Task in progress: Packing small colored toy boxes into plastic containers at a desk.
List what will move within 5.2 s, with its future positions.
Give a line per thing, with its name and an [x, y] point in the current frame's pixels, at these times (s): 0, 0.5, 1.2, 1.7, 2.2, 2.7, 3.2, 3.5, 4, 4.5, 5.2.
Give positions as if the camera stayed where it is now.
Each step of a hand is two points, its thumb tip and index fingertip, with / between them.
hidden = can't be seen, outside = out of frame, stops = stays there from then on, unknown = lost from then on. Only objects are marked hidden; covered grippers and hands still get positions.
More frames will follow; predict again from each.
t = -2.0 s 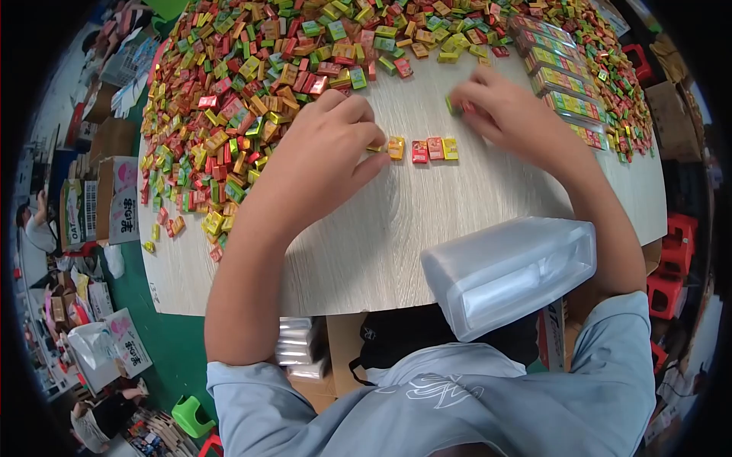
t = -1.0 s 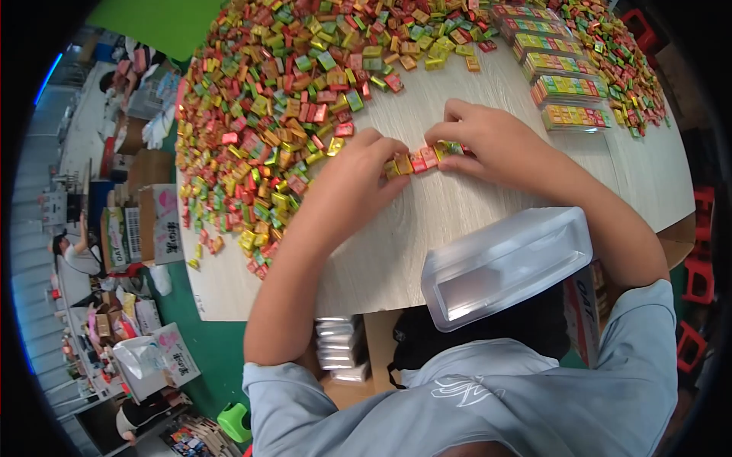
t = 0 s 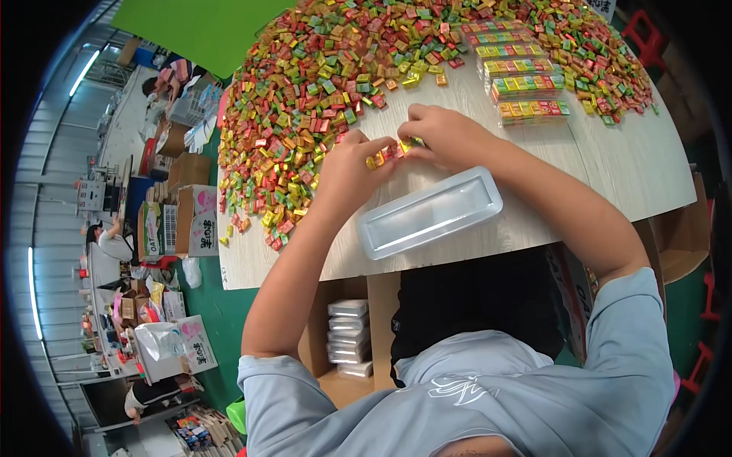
stack of clear plastic trays: [430, 214] [430, 214] [429, 222] [419, 229] [387, 234] [386, 232] [416, 233] [420, 231] [424, 210] [425, 213] [424, 217]
row of yellow, orange and red toy boxes: [393, 151] [429, 196] [425, 210] [421, 212] [394, 217] [395, 217] [407, 208] [375, 208] [378, 203] stops
left hand: [395, 162]/[393, 145] [403, 212]/[411, 180] [397, 238]/[390, 205] [389, 237]/[387, 207] [391, 230]/[371, 193] [397, 229]/[350, 186] [415, 223]/[347, 174] [400, 205]/[352, 153] [393, 190]/[371, 154] [386, 194]/[357, 158] [388, 217]/[337, 165]
right hand: [408, 155]/[405, 138] [449, 207]/[444, 168] [462, 226]/[463, 198] [440, 233]/[452, 197] [416, 231]/[420, 196] [418, 230]/[424, 207] [424, 223]/[430, 196] [412, 206]/[422, 181] [414, 209]/[417, 189] [400, 186]/[406, 165] [409, 189]/[417, 171]

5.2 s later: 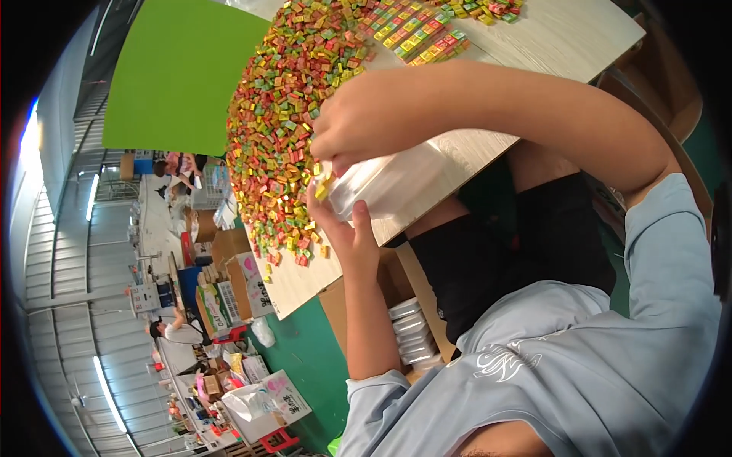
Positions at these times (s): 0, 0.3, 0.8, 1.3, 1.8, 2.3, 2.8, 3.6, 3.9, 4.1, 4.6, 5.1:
stack of clear plastic trays: [383, 183] [382, 167] [396, 140] [398, 136] [398, 136] [398, 136] [398, 136] [398, 136] [419, 147] [471, 97] [505, 55] [509, 59]
row of yellow, orange and red toy boxes: [327, 179] [400, 58] [432, 58] [430, 57] [431, 59] [428, 61] [426, 59] [427, 51] stops
left hand: [359, 197]/[310, 178] [370, 193]/[320, 173] [391, 182]/[356, 154] [300, 94]/[322, 75] [424, 72]/[389, 52] [437, 81]/[387, 56] [441, 84]/[385, 53] [446, 81]/[389, 52] [438, 80]/[384, 52] [443, 80]/[389, 46] [440, 82]/[394, 47] [433, 82]/[389, 48]
right hand: [345, 165]/[349, 150] [412, 55]/[412, 44] [452, 56]/[438, 48] [449, 63]/[426, 41] [451, 69]/[428, 45] [449, 69]/[424, 47] [442, 64]/[423, 45] [449, 95]/[409, 52] [474, 154]/[420, 122] [528, 123]/[493, 70] [539, 65]/[548, 20] [548, 67]/[556, 30]

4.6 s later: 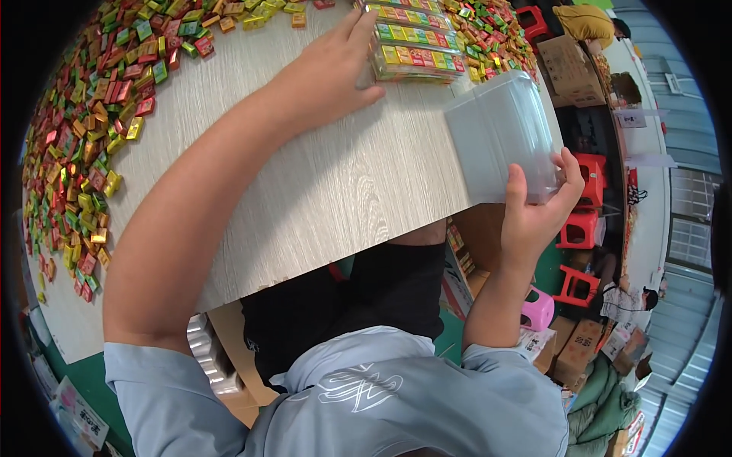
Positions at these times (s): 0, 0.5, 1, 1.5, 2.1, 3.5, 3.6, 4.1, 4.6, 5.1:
stack of clear plastic trays: [503, 139] [503, 146] [502, 145] [504, 145] [365, 234] [182, 301] stops
left hand: [379, 90]/[362, 14] [376, 86]/[361, 12] [372, 83]/[358, 10] [377, 91]/[364, 16] outside [192, 2]/outside [184, 1]/outside [196, 94]/[197, 56] [204, 113]/[207, 72] [203, 116]/[196, 78]
right hand: [513, 165]/[557, 147] [519, 172]/[555, 158] [517, 174]/[553, 158] [520, 175]/[556, 159] [395, 269]/[398, 207] [256, 43]/[251, 31] [252, 48]/[246, 35] [230, 65]/[231, 47] [235, 70]/[226, 59] [240, 69]/[228, 39]

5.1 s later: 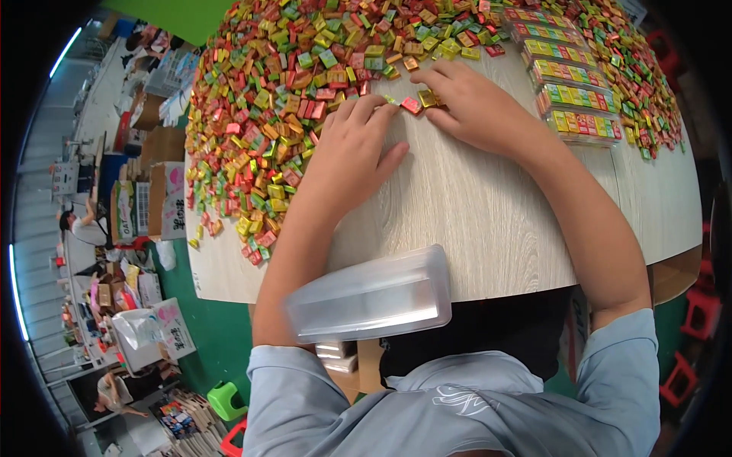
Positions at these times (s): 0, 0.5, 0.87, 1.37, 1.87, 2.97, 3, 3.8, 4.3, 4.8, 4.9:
row of green, red and yellow toy boxes: [419, 102] [421, 107] [416, 121] [424, 136] [429, 136] [429, 136] [429, 136] [429, 136] [435, 136] [431, 142] [429, 141]
left hand: [398, 145]/[391, 110] [395, 144]/[384, 123] [405, 157]/[398, 139] [408, 163]/[405, 143] [375, 125]/[357, 102] [384, 133]/[360, 119] [383, 132]/[360, 117] [383, 152]/[375, 145] [408, 165]/[401, 126] [416, 159]/[407, 136] [417, 160]/[408, 133]
right hand: [431, 108]/[416, 77] [430, 114]/[416, 96] [426, 127]/[406, 111] [426, 147]/[414, 126] [413, 91]/[407, 64] [405, 87]/[382, 62] [405, 86]/[382, 62] [492, 150]/[477, 123] [485, 146]/[470, 111] [461, 152]/[445, 127] [456, 153]/[444, 127]

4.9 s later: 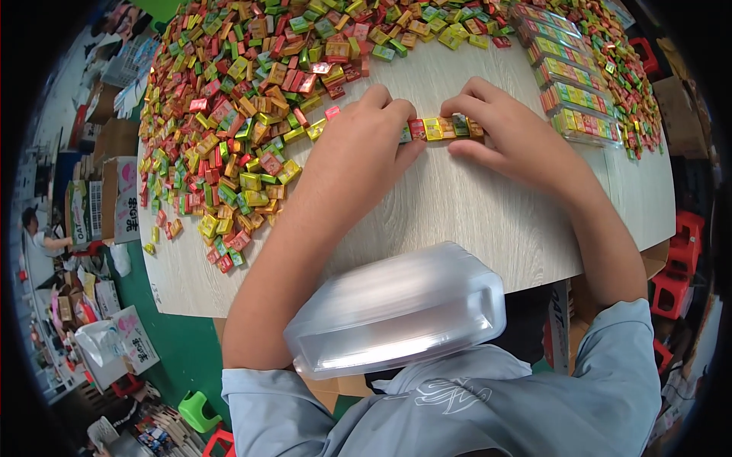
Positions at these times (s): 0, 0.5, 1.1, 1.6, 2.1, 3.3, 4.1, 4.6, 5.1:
stack of clear plastic trays: [396, 311] [396, 311] [396, 311] [388, 318] [389, 302] [381, 310] [493, 292] [518, 288] [517, 293]
row of green, red and yellow toy boxes: [432, 128] [424, 117] [383, 316] [392, 324] [395, 309] [376, 343] [592, 196] [571, 153] [591, 160]
left hand: [416, 148]/[408, 118] [411, 136]/[404, 104] [368, 312]/[344, 282] [374, 304]/[346, 293] [366, 319]/[345, 298] [344, 329]/[238, 245] [461, 327]/[385, 227] [458, 332]/[373, 219] [302, 235]/[272, 212]
right hand: [459, 143]/[448, 114] [443, 129]/[442, 101] [419, 302]/[410, 273] [442, 317]/[425, 294] [446, 317]/[442, 292] [390, 312]/[387, 259] [597, 201]/[600, 190] [578, 168]/[579, 154] [486, 125]/[478, 114]

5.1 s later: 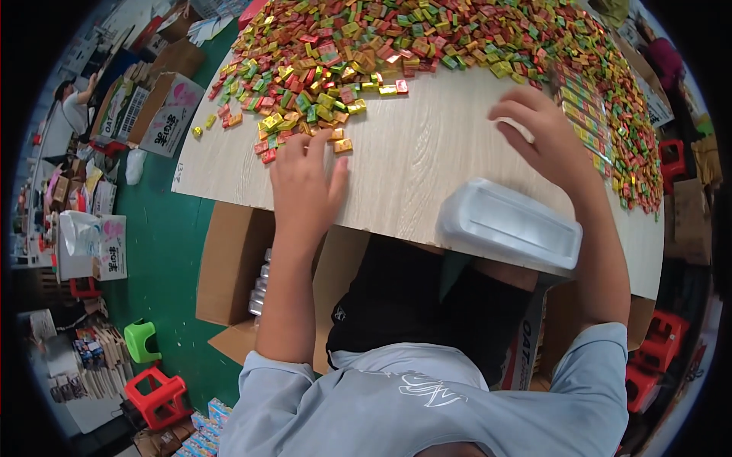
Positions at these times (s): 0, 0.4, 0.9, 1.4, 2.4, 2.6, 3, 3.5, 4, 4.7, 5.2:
orange toy box: [343, 145] [343, 145] [348, 150] [353, 156] [342, 183] [338, 183] [346, 175] [352, 175] [361, 171] stops
orange toy box: [336, 134] [337, 143] [364, 144] [383, 151] stops
red toy box: [401, 86] [401, 86] [401, 86] [402, 87] [393, 130] [366, 161] [367, 166] [367, 166] [371, 166] stops
green toy box: hidden hidden hidden hidden hidden hidden hidden [396, 124] [409, 146] stops
left hand: [340, 162]/[326, 135] [345, 170]/[337, 148] [357, 168]/[365, 149] [371, 168]/[366, 140] [348, 192]/[350, 167] [345, 196]/[350, 169] [352, 195]/[353, 163] [366, 184]/[361, 153] [375, 177]/[368, 152] [369, 161]/[361, 137] [356, 146]/[343, 124]
right hand: [504, 124]/[500, 115] [375, 117]/[362, 105] [401, 153]/[401, 140] [411, 103]/[410, 89] [407, 142]/[401, 129] [383, 167]/[376, 158] [364, 110]/[344, 104] [414, 122]/[399, 118] [417, 128]/[412, 113] [401, 120]/[388, 101] [391, 104]/[371, 91]

